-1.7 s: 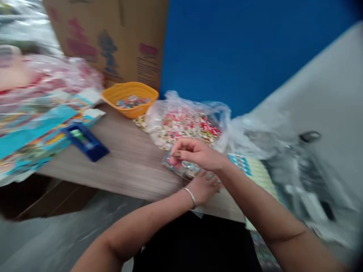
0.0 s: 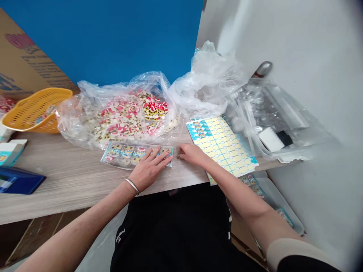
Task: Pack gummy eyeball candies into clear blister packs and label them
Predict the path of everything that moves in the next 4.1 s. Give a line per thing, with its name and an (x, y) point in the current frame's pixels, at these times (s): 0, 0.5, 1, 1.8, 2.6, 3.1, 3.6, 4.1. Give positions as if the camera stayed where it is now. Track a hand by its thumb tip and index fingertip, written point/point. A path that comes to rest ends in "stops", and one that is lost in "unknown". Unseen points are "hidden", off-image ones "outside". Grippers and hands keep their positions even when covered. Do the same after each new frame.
clear blister pack of gummy eyeball candies: (137, 156) (144, 157) (164, 156) (164, 155) (163, 156) (163, 156) stops
left hand: (162, 166)/(173, 157) (155, 168)/(163, 157) (179, 159)/(182, 149) (172, 163)/(179, 150) (169, 163)/(182, 153) (171, 162)/(177, 150) (166, 166)/(171, 152) (159, 169)/(166, 155)
right hand: (177, 158)/(178, 152) (172, 166)/(165, 143) (190, 155)/(190, 139) (181, 157)/(183, 159) (187, 157)/(186, 154) (185, 155)/(183, 155) (177, 159)/(175, 158) (168, 164)/(168, 164)

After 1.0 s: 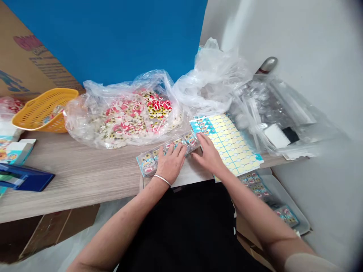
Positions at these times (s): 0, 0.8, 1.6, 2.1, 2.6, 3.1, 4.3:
left hand: (184, 157)/(186, 146) (176, 160)/(183, 148) (174, 161)/(186, 151) (176, 160)/(181, 148) (170, 164)/(175, 150) (164, 167)/(171, 153) (158, 171)/(165, 155)
right hand: (194, 153)/(194, 137) (186, 154)/(187, 157) (192, 154)/(190, 151) (189, 152)/(187, 152) (181, 157)/(180, 156) (172, 162)/(172, 161) (169, 167)/(165, 170)

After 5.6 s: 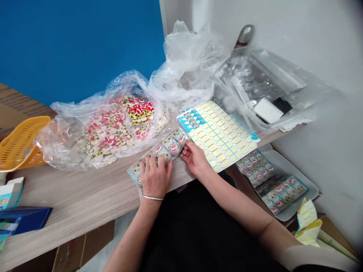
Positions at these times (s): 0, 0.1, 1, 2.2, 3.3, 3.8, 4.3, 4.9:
left hand: (171, 162)/(164, 160) (170, 162)/(163, 157) (178, 158)/(173, 145) (170, 161)/(172, 148) unknown
right hand: (187, 140)/(188, 145) (188, 139)/(190, 143) (181, 148)/(183, 152) (184, 152)/(180, 153) outside/(19, 230) unknown

